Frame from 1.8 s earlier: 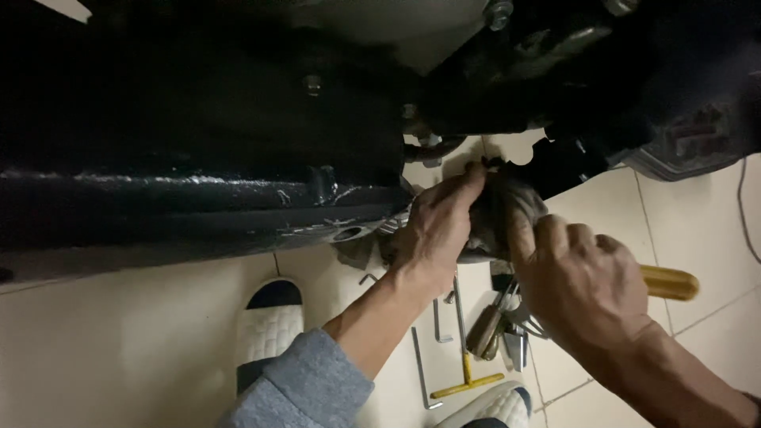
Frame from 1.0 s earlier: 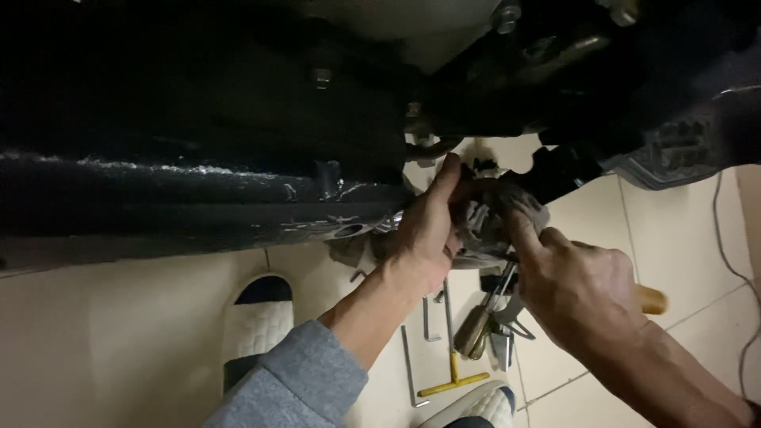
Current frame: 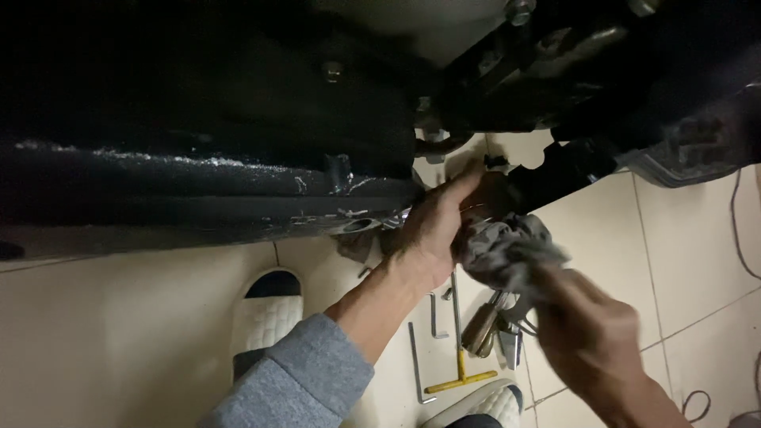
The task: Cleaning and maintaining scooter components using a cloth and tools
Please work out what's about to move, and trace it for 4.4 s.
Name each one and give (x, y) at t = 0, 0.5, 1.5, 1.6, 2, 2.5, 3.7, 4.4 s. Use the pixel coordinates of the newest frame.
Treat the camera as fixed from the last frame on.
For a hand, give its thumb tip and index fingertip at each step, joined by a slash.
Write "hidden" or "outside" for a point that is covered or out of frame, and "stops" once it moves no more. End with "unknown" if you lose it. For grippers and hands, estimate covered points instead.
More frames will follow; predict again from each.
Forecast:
grey cleaning cloth: (505, 250) (518, 216) (501, 218) (498, 212) (493, 231) (496, 235) (532, 277) (527, 232)
yellow-handled screwdriver: (666, 291) (673, 293) (650, 292) (634, 304) (611, 309) (615, 310) (558, 308) hidden
left hand: (479, 163)/(498, 175) (497, 187)/(499, 184) (478, 194)/(483, 192) (472, 190)/(476, 186) (480, 179)/(485, 178) (482, 185)/(485, 178) (510, 203)/(490, 188) (506, 195)/(485, 191)
right hand: (546, 289)/(526, 270) (551, 226)/(548, 202) (534, 259)/(530, 185) (525, 241)/(522, 187) (511, 259)/(503, 220) (519, 262)/(507, 228) (562, 276)/(553, 276) (521, 243)/(526, 226)

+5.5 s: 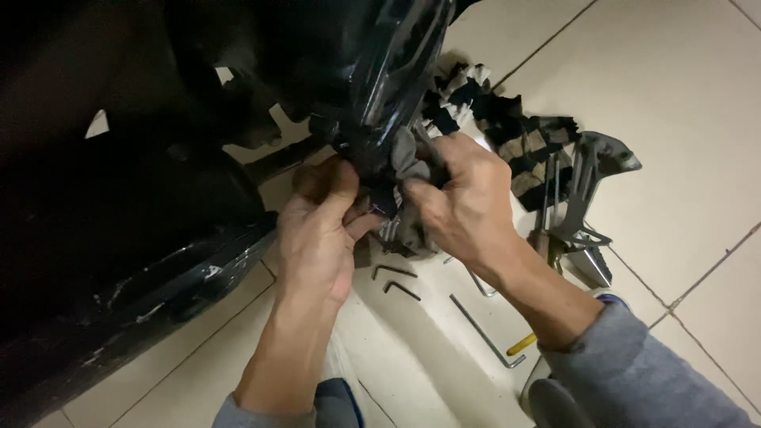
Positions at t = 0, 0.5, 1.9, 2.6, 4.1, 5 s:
grey cleaning cloth: (413, 178) (413, 132) (406, 129) (412, 113) (368, 118) (375, 163)
left hand: (351, 159)/(348, 158) (341, 152)/(337, 150) (327, 155)/(333, 143) (323, 160)/(323, 142) (328, 161)/(328, 139) (351, 143)/(317, 105)
right hand: (417, 178)/(417, 164) (402, 150)/(407, 133) (406, 148)/(400, 138) (414, 125)/(401, 120) (387, 148)/(381, 143) (418, 168)/(407, 133)

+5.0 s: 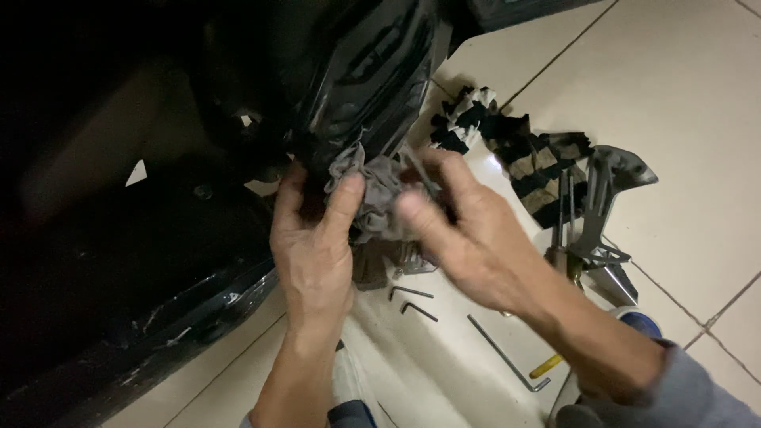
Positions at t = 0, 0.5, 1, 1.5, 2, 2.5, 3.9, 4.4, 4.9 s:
grey cleaning cloth: (375, 196) (374, 196) (377, 205) (407, 187) (408, 210) (398, 255) (449, 261) (404, 193) (404, 181)
yellow-handled screwdriver: hidden hidden hidden (468, 247) (479, 268) (481, 303) (505, 309) (446, 268) (444, 254)
left hand: (351, 180)/(323, 146) (348, 178)/(322, 147) (344, 177)/(335, 155) (356, 177)/(338, 159) (350, 181)/(361, 181) (376, 251)/(414, 244) (424, 261)/(433, 245) (331, 182)/(366, 172) (309, 186)/(349, 172)
right hand: (409, 203)/(406, 166) (405, 226)/(396, 195) (407, 211)/(383, 232) (445, 179)/(413, 158) (457, 203)/(415, 224) (438, 253)/(389, 238) (452, 275)/(444, 253) (405, 195)/(414, 184) (398, 175)/(402, 167)

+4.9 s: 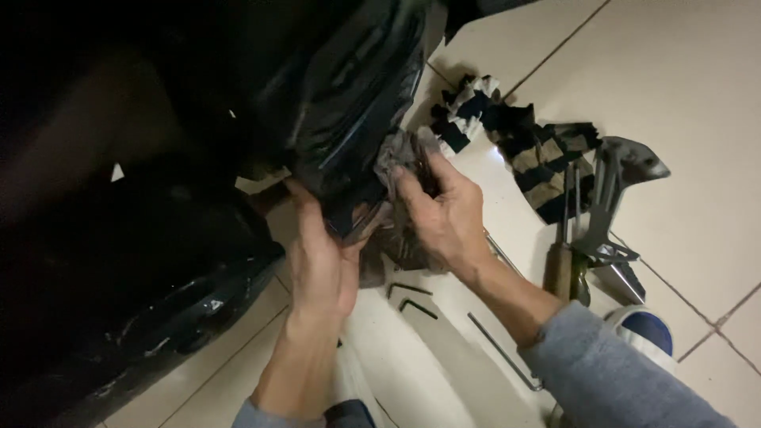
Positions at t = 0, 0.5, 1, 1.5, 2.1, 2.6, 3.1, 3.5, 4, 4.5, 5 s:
grey cleaning cloth: (402, 178) (413, 187) (387, 147) (411, 138) (403, 120) (410, 91) (385, 112) (399, 88) (408, 39) (315, 153) (357, 199)
left hand: (299, 185)/(344, 169) (273, 171)/(315, 146) (276, 179)/(302, 149) (271, 167)/(306, 145) (267, 163)/(309, 140) (281, 184)/(311, 178) (275, 176)/(323, 154) (275, 170)/(312, 153) (278, 178)/(323, 164) (293, 175)/(319, 158) (324, 181)/(334, 200)
right hand: (395, 171)/(400, 163) (425, 165)/(417, 161) (377, 158)/(388, 147) (420, 152)/(419, 143) (409, 137)/(416, 128) (422, 111)/(402, 90) (405, 129)/(396, 112) (409, 91)/(398, 80) (408, 51)/(399, 58) (341, 172)/(330, 168) (346, 245)/(352, 188)

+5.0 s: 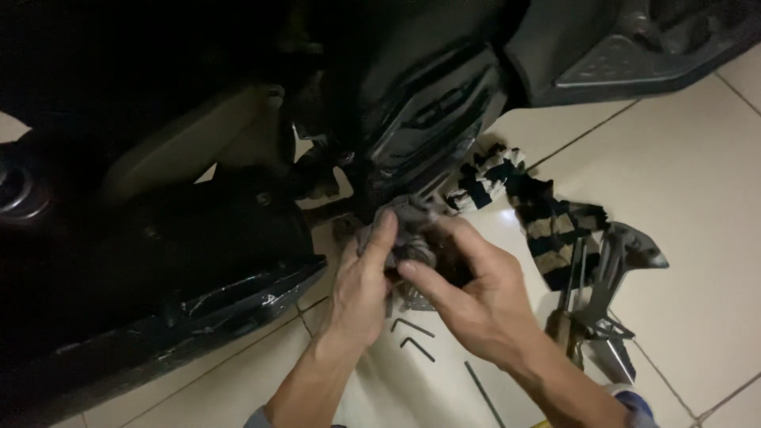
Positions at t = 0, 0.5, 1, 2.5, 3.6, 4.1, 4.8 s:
grey cleaning cloth: (410, 232) (411, 236) (410, 231) (409, 236) (429, 240) stops
yellow-handled screwdriver: hidden hidden (570, 281) hidden hidden (539, 332) (522, 328)
left hand: (389, 212)/(377, 229) (386, 213)/(385, 221) (389, 212)/(393, 221) (395, 307)/(408, 250) (408, 214)/(369, 250) (402, 212)/(388, 228) (398, 217)/(402, 211)
right hand: (404, 268)/(413, 222) (444, 236)/(435, 193) (435, 206)/(423, 179) (421, 245)/(409, 196) (454, 262)/(461, 211) (500, 250)/(476, 247) (462, 238)/(442, 197)

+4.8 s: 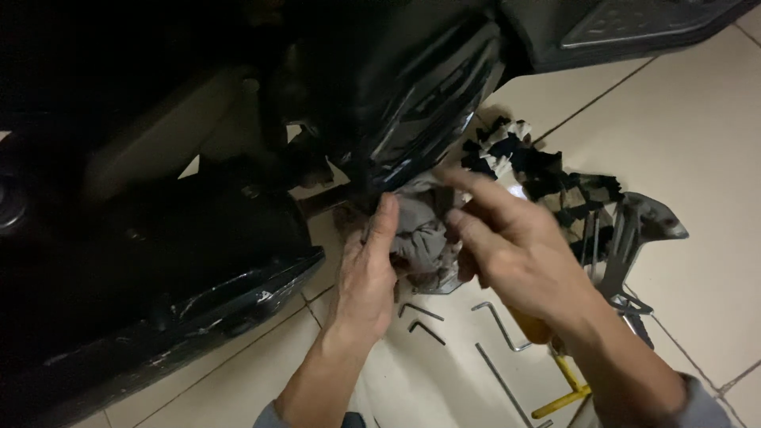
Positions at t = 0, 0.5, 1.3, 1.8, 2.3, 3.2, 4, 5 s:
yellow-handled screwdriver: (523, 311) hidden hidden hidden hidden (601, 241) (609, 233) (624, 219)
left hand: (385, 200)/(393, 194) (378, 206)/(375, 207) (359, 205)/(378, 183) (358, 201)/(388, 188) (368, 205)/(384, 198) (365, 201)/(393, 186) (365, 203)/(384, 194) (367, 203)/(391, 190)
right hand: (456, 219)/(433, 176) (423, 207)/(407, 178) (451, 212)/(425, 170) (435, 233)/(397, 192) (431, 201)/(423, 212) (458, 170)/(424, 161) (475, 206)/(423, 167) (459, 197)/(420, 171)

